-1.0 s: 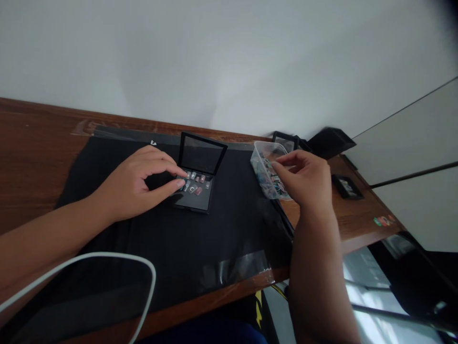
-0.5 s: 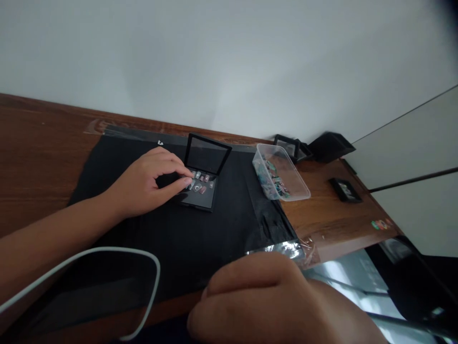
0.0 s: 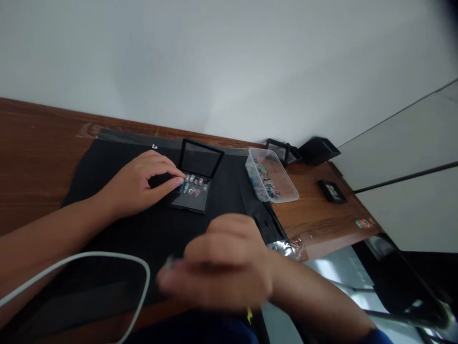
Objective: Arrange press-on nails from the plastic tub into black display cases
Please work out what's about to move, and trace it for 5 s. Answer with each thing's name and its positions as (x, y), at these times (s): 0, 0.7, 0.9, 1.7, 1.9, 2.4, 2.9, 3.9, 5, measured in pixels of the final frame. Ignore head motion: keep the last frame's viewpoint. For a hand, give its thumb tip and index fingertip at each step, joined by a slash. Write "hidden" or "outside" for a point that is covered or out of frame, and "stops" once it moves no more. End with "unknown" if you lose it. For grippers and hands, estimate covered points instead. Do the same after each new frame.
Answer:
small gray press-on nail: (170, 261) (203, 201) (204, 200) (198, 212) (186, 216) (186, 216) (185, 219) (200, 199) (203, 193)
left hand: (182, 179)/(183, 180) (184, 182)/(186, 183) (185, 182)/(187, 184) (186, 184)/(188, 185) (188, 190)/(191, 189) (185, 182)/(186, 186) (186, 184)/(187, 186) (201, 201)/(198, 194) (204, 194)/(204, 187)
right hand: (179, 254)/(172, 255) (204, 201)/(202, 202) (205, 199)/(202, 199) (205, 213)/(198, 218) (203, 207)/(200, 210) (184, 224)/(190, 217) (187, 216)/(190, 220) (199, 198)/(197, 209) (218, 182)/(217, 189)

